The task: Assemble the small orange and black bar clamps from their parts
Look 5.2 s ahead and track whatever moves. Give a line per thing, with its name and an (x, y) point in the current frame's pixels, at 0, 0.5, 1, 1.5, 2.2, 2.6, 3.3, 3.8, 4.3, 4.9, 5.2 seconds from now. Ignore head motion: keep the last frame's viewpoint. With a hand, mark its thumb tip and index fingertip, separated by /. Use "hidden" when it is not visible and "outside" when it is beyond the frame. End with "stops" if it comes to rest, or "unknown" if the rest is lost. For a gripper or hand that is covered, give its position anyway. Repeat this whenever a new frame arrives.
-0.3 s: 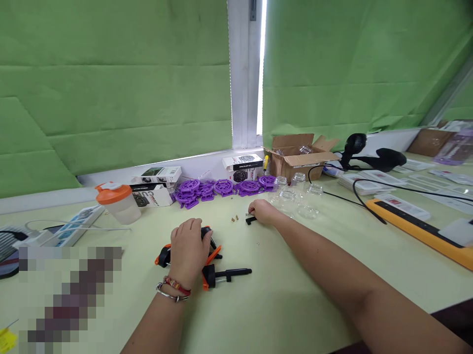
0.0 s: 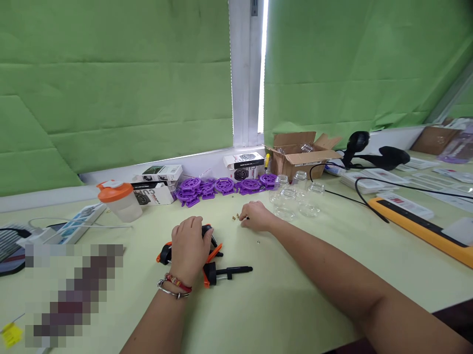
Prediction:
left hand: (208, 229)/(204, 222) (209, 229)/(204, 221) (209, 229)/(204, 221) (207, 229)/(203, 221) (208, 229)/(202, 222) (210, 229)/(205, 222) (198, 231)/(198, 232) (198, 233)/(198, 237) (198, 231)/(198, 217) (200, 232)/(208, 218) (199, 229)/(207, 219)
right hand: (244, 222)/(241, 223) (240, 228)/(237, 230) (231, 230)/(228, 231) (236, 223)/(234, 227) (254, 210)/(249, 210) (256, 238)/(254, 242) (246, 231)/(247, 229) (212, 236)/(217, 236) (206, 228)/(205, 228) (205, 217)/(208, 222) (205, 217)/(209, 221)

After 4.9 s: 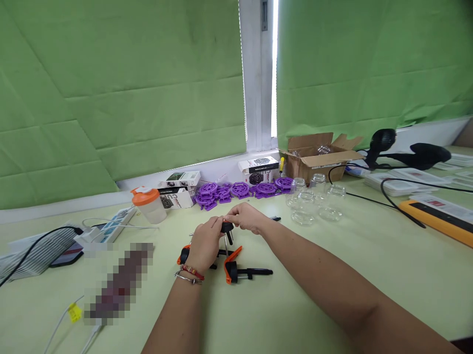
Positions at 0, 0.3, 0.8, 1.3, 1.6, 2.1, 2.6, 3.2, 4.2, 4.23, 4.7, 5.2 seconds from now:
black clamp body with metal rod: (227, 228) (226, 226) (222, 223) (232, 232) (227, 224) (225, 221) (246, 201) (249, 198) (233, 217) (232, 219) (197, 225) (188, 233)
black clamp body with metal rod: (233, 272) (233, 272) (233, 272) (233, 272) (233, 272) (233, 272) (233, 272) (233, 272) (233, 272) (233, 272) (233, 272) (241, 279)
orange and black bar clamp: (222, 253) (222, 253) (222, 253) (222, 253) (222, 253) (222, 253) (222, 253) (222, 253) (209, 275) (209, 274) (207, 269) (207, 269)
orange and black bar clamp: (184, 256) (184, 256) (184, 256) (184, 256) (184, 256) (184, 256) (184, 256) (184, 256) (197, 293) (196, 292) (185, 287) (185, 287)
orange clamp lever: hidden hidden hidden hidden hidden (219, 218) (197, 223) (222, 221) (220, 225) stops
orange clamp lever: (232, 257) (232, 257) (232, 257) (232, 257) (232, 257) (232, 257) (232, 257) (232, 257) (232, 257) (232, 257) (232, 257) (243, 261)
black plastic clamp sleeve: (259, 272) (259, 272) (259, 272) (259, 272) (259, 272) (259, 272) (259, 272) (259, 272) (259, 272) (259, 272) (259, 272) (269, 280)
small metal pin: hidden hidden hidden hidden (242, 204) (242, 215) (241, 226) stops
left hand: (221, 232)/(227, 219) (220, 229)/(227, 220) (215, 225)/(220, 217) (223, 233)/(235, 226) (219, 227)/(225, 217) (219, 227)/(217, 215) (194, 215)/(193, 215) (212, 218)/(212, 219) (215, 250)/(205, 257) (215, 248)/(206, 254) (206, 215)/(199, 213) (193, 227)/(187, 227)
right hand: (225, 218)/(228, 223) (225, 218)/(229, 222) (223, 226)/(227, 216) (230, 221)/(232, 225) (243, 206)/(241, 207) (229, 223)/(226, 231) (244, 207)/(245, 211) (247, 205)/(248, 208) (234, 224)/(229, 222) (233, 225)/(227, 223) (227, 230)/(222, 223) (267, 291)/(266, 287)

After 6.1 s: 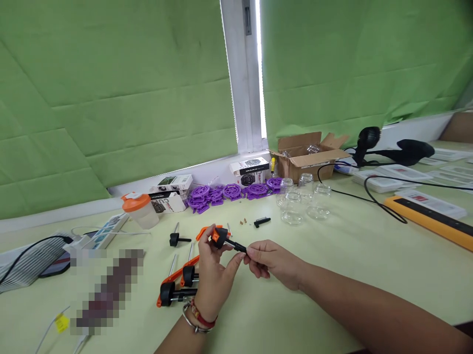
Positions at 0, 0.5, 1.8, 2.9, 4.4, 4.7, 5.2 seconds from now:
black clamp body with metal rod: (220, 237) (225, 235) (231, 245) (231, 245) (226, 238) (224, 238) (223, 242)
orange clamp lever: (214, 236) (222, 227) hidden hidden hidden hidden hidden
black plastic clamp sleeve: (243, 250) (244, 264) (245, 263) (239, 255) (240, 252) (261, 245) (254, 234)
left hand: (241, 252)/(216, 228) (255, 275)/(219, 225) (247, 266)/(231, 231) (240, 260)/(227, 229) (246, 261)/(233, 233) (231, 247)/(233, 239) (240, 230)/(244, 234)
right hand: (247, 249)/(249, 266) (245, 254)/(249, 279) (246, 249)/(238, 264) (243, 263)/(233, 250) (242, 259)/(251, 269) (263, 253)/(266, 256) (259, 232)/(260, 235)

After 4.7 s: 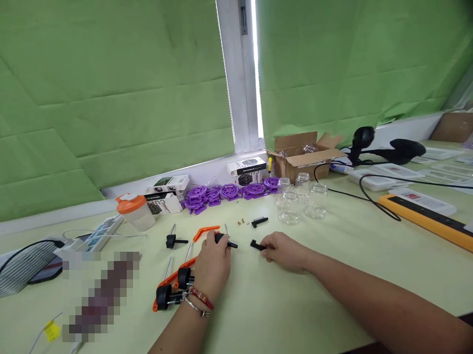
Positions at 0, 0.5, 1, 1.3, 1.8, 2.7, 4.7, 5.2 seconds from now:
black clamp body with metal rod: (221, 239) (218, 243) (216, 248) stops
black plastic clamp sleeve: (258, 246) (251, 235) (254, 239) (259, 229) (257, 231) (263, 228) stops
left hand: (229, 248)/(230, 240) (237, 231)/(241, 235) (242, 237)/(249, 245) (245, 245)/(246, 240) (242, 246)/(242, 238) (244, 244)/(243, 237) (240, 241)/(240, 232) (241, 241)/(241, 233)
right hand: (261, 253)/(264, 256) (256, 233)/(257, 236) (252, 241)/(252, 237) (262, 219)/(266, 226) (262, 228)/(266, 229) (252, 242)/(247, 242) (259, 214)/(256, 214) (261, 215)/(256, 214)

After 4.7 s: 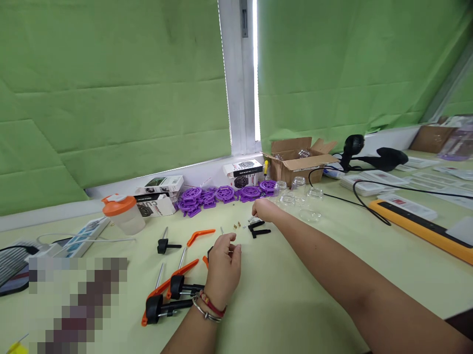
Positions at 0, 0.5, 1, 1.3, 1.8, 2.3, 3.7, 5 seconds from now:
black clamp body with metal rod: (210, 254) (210, 254) (210, 254) (210, 254) (210, 254) (210, 254) (227, 243) (232, 322)
orange clamp lever: (205, 261) (205, 261) (205, 261) (205, 261) (205, 261) (205, 261) (216, 254) (230, 315)
left hand: (239, 246)/(238, 237) (240, 247)/(240, 238) (240, 247)/(240, 238) (241, 248)/(241, 238) (241, 247)/(240, 238) (193, 243)/(198, 239) (233, 252)/(227, 240) (232, 327)/(243, 310)
right hand: (256, 218)/(253, 218) (258, 218)/(253, 218) (250, 218)/(245, 216) (252, 220)/(247, 216) (251, 217)/(247, 214) (224, 245)/(222, 239) (235, 245)/(241, 241) (235, 225)/(240, 236)

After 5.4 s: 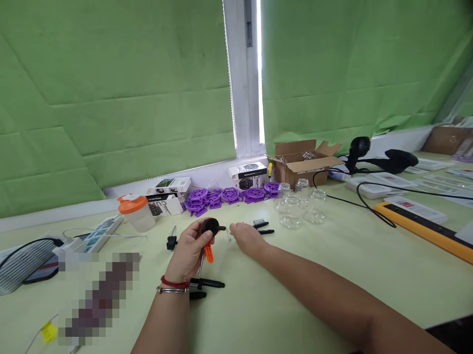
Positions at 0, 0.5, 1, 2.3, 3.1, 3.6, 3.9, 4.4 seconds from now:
black clamp body with metal rod: (211, 227) (218, 234) (257, 209) (241, 230) (157, 248) (160, 248) stops
orange and black bar clamp: (200, 281) (200, 281) (200, 281) (200, 281) (200, 281) (200, 281) (200, 282) (233, 238)
orange clamp lever: (208, 251) (215, 249) (205, 241) hidden (206, 239) (206, 239) (206, 239) hidden
left hand: (214, 232)/(212, 222) (229, 240)/(218, 234) (205, 228)/(201, 229) (222, 229)/(219, 222) (157, 247)/(155, 246) (155, 249)/(153, 248) (162, 245)/(156, 243) (232, 259)/(205, 218)
right hand: (233, 233)/(234, 235) (233, 222)/(231, 235) (260, 212)/(261, 217) (246, 234)/(245, 231) (224, 282)/(217, 277) (217, 288)/(219, 278) (221, 273)/(222, 279) (235, 248)/(233, 260)

